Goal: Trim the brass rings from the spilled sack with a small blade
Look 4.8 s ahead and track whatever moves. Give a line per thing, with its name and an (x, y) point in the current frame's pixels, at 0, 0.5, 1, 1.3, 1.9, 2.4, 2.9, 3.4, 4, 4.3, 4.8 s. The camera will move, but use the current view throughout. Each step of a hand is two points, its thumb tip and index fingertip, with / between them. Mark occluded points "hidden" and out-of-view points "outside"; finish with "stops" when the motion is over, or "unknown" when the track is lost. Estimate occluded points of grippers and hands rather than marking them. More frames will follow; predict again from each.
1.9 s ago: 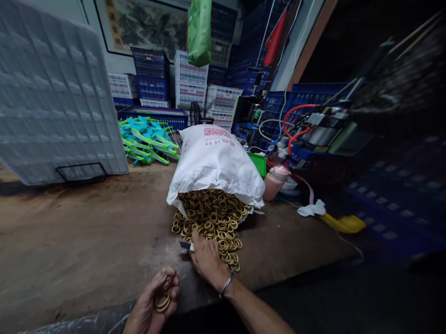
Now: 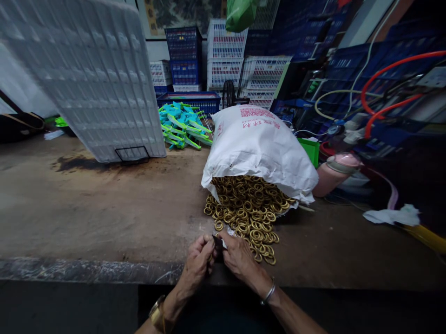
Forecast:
small blade with white-wrapped handle: (220, 241) (223, 234) (220, 228) (224, 229) (224, 235) (226, 234) (217, 243) (219, 232) (215, 234) (222, 239) (223, 238)
bunch of brass rings: hidden hidden (195, 264) (196, 261) (199, 249) (198, 253) (196, 257) (194, 262) (193, 261) (197, 260) (198, 252)
brass ring: hidden hidden hidden hidden (212, 240) (213, 243) (210, 243) (201, 243) hidden hidden hidden
left hand: (214, 239)/(213, 249) (213, 248)/(213, 256) (198, 243)/(203, 244) (203, 240)/(202, 245) (214, 242)/(212, 249) (210, 241)/(210, 253) (210, 241)/(209, 252) (200, 237)/(203, 245) (197, 239)/(198, 243) (203, 236)/(205, 239) (212, 244)/(213, 250)
right hand: (229, 250)/(217, 241) (232, 241)/(224, 236) (224, 231)/(221, 227) (226, 232)/(220, 231) (214, 236)/(218, 248) (216, 235)/(214, 242) (226, 251)/(214, 248) (221, 237)/(217, 230) (222, 238)/(217, 233) (218, 240)/(215, 239) (214, 236)/(215, 244)

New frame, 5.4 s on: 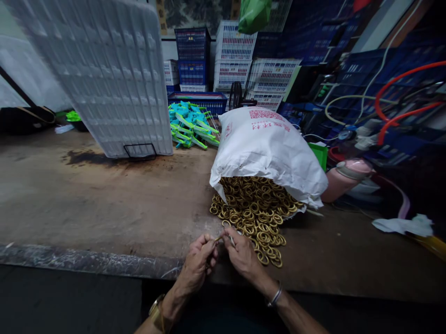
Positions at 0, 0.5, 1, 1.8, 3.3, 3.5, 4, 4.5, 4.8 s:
small blade with white-wrapped handle: (231, 240) (221, 245) (219, 239) (221, 232) (228, 233) (221, 242) (223, 235) (229, 223) (222, 230)
bunch of brass rings: hidden hidden hidden (193, 257) hidden hidden (200, 260) stops
brass ring: hidden hidden hidden hidden (216, 240) (215, 242) (214, 248) (208, 249) hidden
left hand: (215, 239)/(213, 246) (214, 240)/(213, 248) (215, 246)/(212, 256) (197, 238)/(198, 243) (215, 241)/(213, 249) (214, 239)/(213, 247) (214, 249)/(211, 257) (207, 243)/(209, 248) (206, 245)/(207, 247)
right hand: (225, 239)/(220, 241) (231, 253)/(219, 247) (230, 247)/(221, 239) (229, 235)/(224, 232) (221, 233)/(219, 243) (224, 246)/(218, 247) (233, 241)/(227, 236) (235, 227)/(232, 221) (227, 233)/(222, 229)

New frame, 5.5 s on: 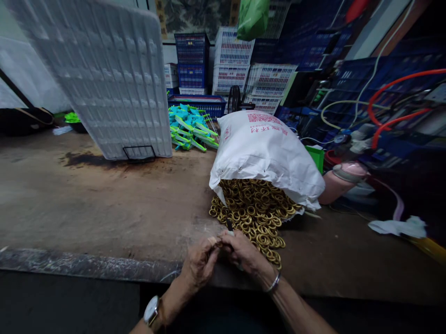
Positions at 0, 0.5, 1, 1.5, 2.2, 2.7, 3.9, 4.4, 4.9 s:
small blade with white-wrapped handle: (230, 227) (224, 232) (226, 233) (219, 244) (217, 246) (230, 230) (231, 230) (232, 233) (235, 234)
bunch of brass rings: hidden hidden hidden hidden hidden (202, 274) (203, 251) hidden hidden
left hand: (216, 251)/(224, 242) (215, 242)/(213, 245) (215, 243)/(215, 252) (210, 239)/(210, 248) (213, 241)/(211, 248) (208, 249)/(208, 258) (216, 245)/(216, 239) (220, 240)/(219, 250) (222, 243)/(223, 254)
right hand: (219, 238)/(225, 244) (213, 237)/(215, 243) (216, 234)/(217, 246) (227, 253)/(215, 246) (229, 254)/(215, 247) (238, 237)/(228, 230) (225, 231)/(225, 235) (220, 236)/(223, 243) (224, 234)/(224, 246)

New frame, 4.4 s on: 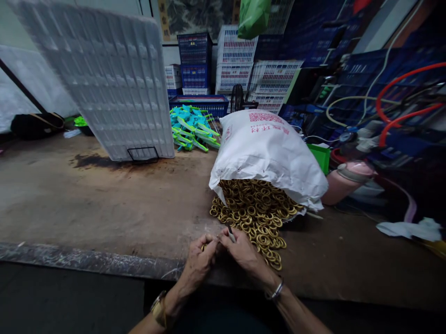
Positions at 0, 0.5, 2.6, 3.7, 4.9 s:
small blade with white-wrapped handle: (231, 233) (234, 234) (238, 238) (234, 243) (233, 239)
brass ring: hidden hidden (227, 243) (223, 251) (211, 257)
left hand: (219, 240)/(218, 249) (220, 243)/(221, 253) (216, 287)/(219, 279) (223, 253)/(222, 260) (210, 253)/(212, 259)
right hand: (219, 235)/(222, 242) (223, 233)/(224, 246) (230, 239)/(225, 239) (225, 243)/(227, 255) (238, 242)/(235, 238)

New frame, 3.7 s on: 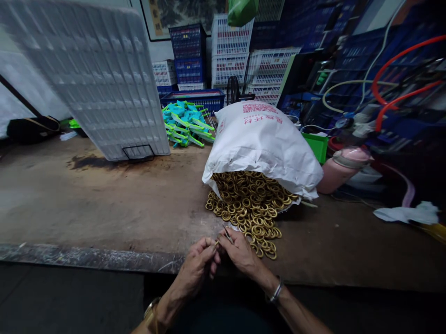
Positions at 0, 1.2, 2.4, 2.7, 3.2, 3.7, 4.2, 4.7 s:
small blade with white-wrapped handle: (228, 235) (228, 232) (229, 227) (226, 225) (229, 225) (228, 225) (218, 237) (232, 225)
brass ring: (217, 243) (204, 249) hidden hidden hidden hidden hidden hidden
brass ring: hidden hidden (214, 232) (212, 233) (216, 232) (215, 232) (210, 235) (211, 241)
left hand: (216, 244)/(216, 252) (203, 245)/(206, 251) (216, 233)/(216, 235) (217, 234)/(216, 240) (218, 232)/(217, 238) (214, 232)/(214, 243) (212, 230)/(211, 238) (208, 237)/(209, 244)
right hand: (219, 235)/(221, 246) (233, 234)/(230, 230) (218, 231)/(220, 237) (217, 227)/(219, 233) (217, 226)/(220, 233) (218, 227)/(219, 235) (228, 245)/(216, 239) (239, 232)/(230, 227)

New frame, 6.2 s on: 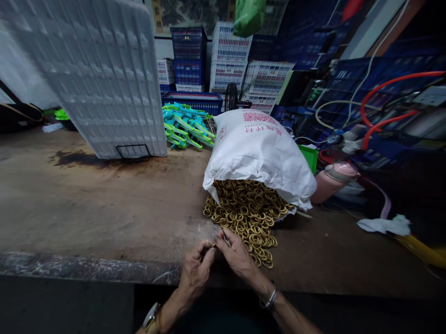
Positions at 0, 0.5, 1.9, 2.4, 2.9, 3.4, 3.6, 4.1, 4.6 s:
small blade with white-wrapped handle: (225, 238) (227, 241) (222, 226) (227, 222) (221, 228) (220, 228) (222, 229) (213, 240) (214, 232)
brass ring: (214, 245) (215, 243) (195, 260) hidden hidden hidden hidden hidden hidden
brass ring: hidden hidden hidden (218, 222) (209, 231) (209, 232) (210, 234) (205, 238) (207, 243)
left hand: (216, 249)/(216, 252) (212, 241)/(213, 251) (202, 239)/(206, 242) (205, 234)/(205, 237) (209, 235)/(210, 233) (210, 235)/(211, 241) (209, 234)/(209, 244) (204, 234)/(204, 242) (205, 244)/(204, 255)
right hand: (216, 237)/(220, 245) (222, 241)/(218, 246) (231, 228)/(223, 217) (220, 222)/(214, 224) (210, 230)/(213, 241) (209, 227)/(211, 237) (210, 226)/(212, 241) (219, 246)/(209, 244) (223, 239)/(217, 237)

